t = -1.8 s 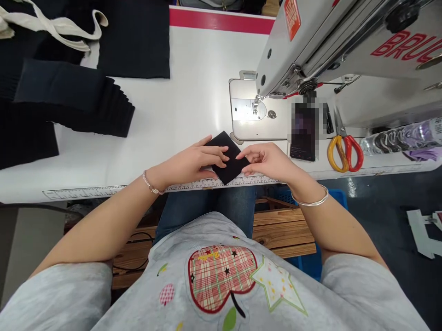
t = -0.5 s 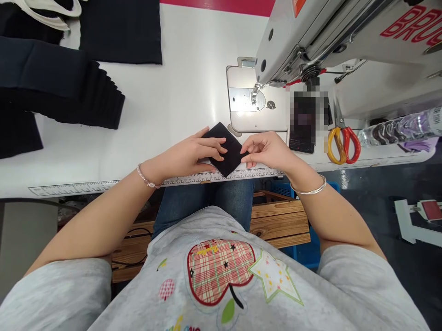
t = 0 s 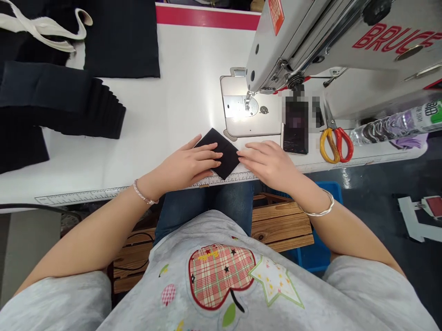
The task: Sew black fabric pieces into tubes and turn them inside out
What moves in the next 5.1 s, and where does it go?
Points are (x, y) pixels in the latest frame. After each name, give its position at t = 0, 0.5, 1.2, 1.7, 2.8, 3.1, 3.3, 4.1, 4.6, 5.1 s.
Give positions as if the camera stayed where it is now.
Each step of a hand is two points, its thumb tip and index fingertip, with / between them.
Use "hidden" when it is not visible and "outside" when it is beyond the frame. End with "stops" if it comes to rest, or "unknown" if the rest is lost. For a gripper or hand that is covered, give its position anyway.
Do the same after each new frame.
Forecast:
left hand: (212, 173)/(223, 166) (216, 180)/(227, 168) (221, 176)/(226, 162) (206, 162)/(214, 142) (206, 160)/(218, 139) (211, 166)/(223, 148) (216, 171)/(226, 156) (226, 163)/(221, 169) (225, 161)/(234, 143) (231, 161)/(233, 139)
right hand: (246, 163)/(238, 163) (252, 165)/(246, 153) (217, 155)/(215, 134) (212, 159)/(212, 139) (212, 168)/(218, 141) (213, 172)/(219, 143) (215, 174)/(221, 145) (227, 165)/(225, 165) (227, 157)/(227, 138) (228, 158)/(229, 136)

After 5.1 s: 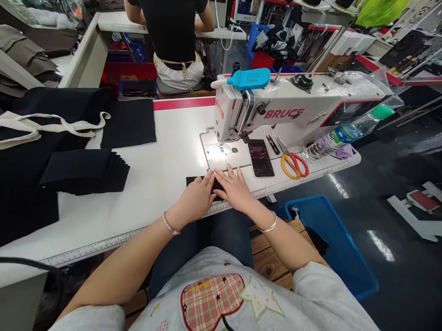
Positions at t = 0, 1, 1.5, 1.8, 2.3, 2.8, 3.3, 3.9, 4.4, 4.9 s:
small folded black fabric piece: (207, 188) (202, 185) (201, 186) (201, 192) (200, 192) (199, 192) (199, 190) (197, 193) stops
left hand: (215, 193)/(214, 176) (213, 191)/(214, 174) (214, 194)/(219, 180) (212, 200)/(215, 184) (201, 202)/(204, 184) (195, 200)/(198, 183) (195, 197)/(199, 182) (192, 202)/(197, 187) (190, 198)/(195, 184) (187, 198)/(192, 184)
right hand: (213, 190)/(211, 174) (226, 198)/(216, 187) (224, 203)/(216, 193) (215, 189)/(210, 176) (203, 195)/(200, 180) (198, 198)/(199, 181) stops

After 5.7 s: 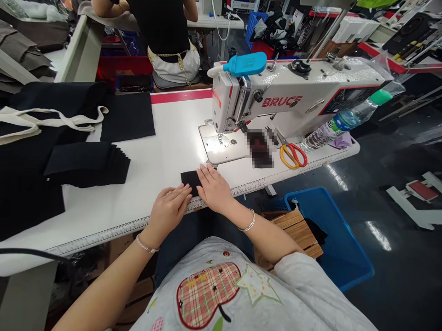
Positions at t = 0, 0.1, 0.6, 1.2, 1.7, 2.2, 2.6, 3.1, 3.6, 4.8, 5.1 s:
left hand: (188, 195)/(192, 189) (188, 189)/(189, 187) (185, 187)/(189, 176) (202, 196)/(204, 187) (204, 196)/(208, 190) (208, 189)/(205, 193) (207, 191)/(206, 192) (204, 193)/(207, 190) (201, 183)/(203, 171) (201, 185)/(202, 170) (201, 187)/(203, 170)
right hand: (197, 186)/(197, 170) (196, 186)/(197, 170) (197, 186)/(197, 170) (209, 195)/(202, 190) (212, 197)/(204, 191) (220, 197)/(211, 190) (247, 178)/(245, 169) (219, 179)/(212, 170) (205, 186)/(201, 171) stops

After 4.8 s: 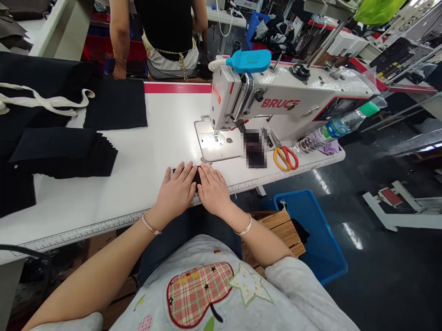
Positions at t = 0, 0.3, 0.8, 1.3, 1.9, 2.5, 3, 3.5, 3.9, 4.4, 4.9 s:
small folded black fabric piece: (195, 177) (197, 178) (194, 182) (193, 181) (191, 180) (136, 147) (64, 132) (71, 135) (70, 134) (76, 139) (75, 140)
left hand: (194, 183)/(197, 167) (195, 184)/(197, 167) (184, 196)/(191, 187) (180, 192)/(183, 187) (177, 192)/(182, 184) (89, 197)/(97, 188) (32, 205)/(42, 193) (27, 176)/outside (36, 163)/(22, 149) (41, 166)/(29, 151) (39, 166)/(30, 151)
right hand: (198, 184)/(199, 168) (199, 185)/(198, 168) (208, 193)/(204, 179) (217, 188)/(212, 181) (205, 176)/(206, 172) (131, 143)/(124, 136) (61, 128)/(51, 115) (69, 125)/(69, 120) (1, 119)/(23, 113) (13, 130)/(32, 127) (8, 130)/(31, 130)

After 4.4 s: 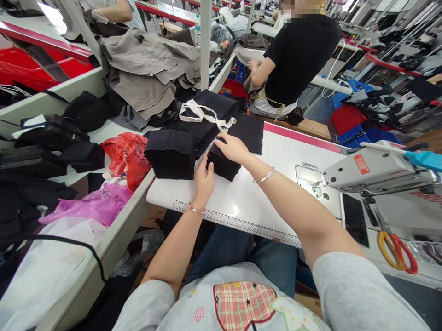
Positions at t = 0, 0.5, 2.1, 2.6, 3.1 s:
right hand: (215, 139)/(215, 138) (213, 138)/(213, 139) (364, 234)/(363, 222) (357, 232)/(373, 222) (381, 236)/(393, 226)

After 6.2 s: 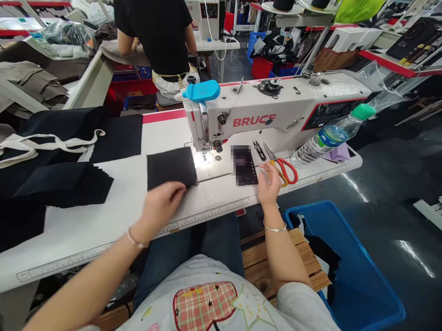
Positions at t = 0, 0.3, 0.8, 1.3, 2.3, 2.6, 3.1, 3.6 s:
square black fabric piece: (171, 173) (176, 192) (173, 193) (172, 193) (169, 198) stops
left hand: (186, 200)/(189, 195) (185, 221)/(191, 206) (168, 230)/(180, 220) (144, 224)/(156, 217) (163, 182)/(160, 185) (177, 176)/(174, 179) (179, 173)/(178, 175) (180, 174)/(176, 177)
right hand: (261, 174)/(264, 163) (241, 200)/(238, 190) (198, 214)/(185, 210) (197, 216)/(187, 213) (201, 205)/(185, 195) (184, 215)/(175, 209) (197, 214)/(186, 207) (195, 214)/(183, 208)

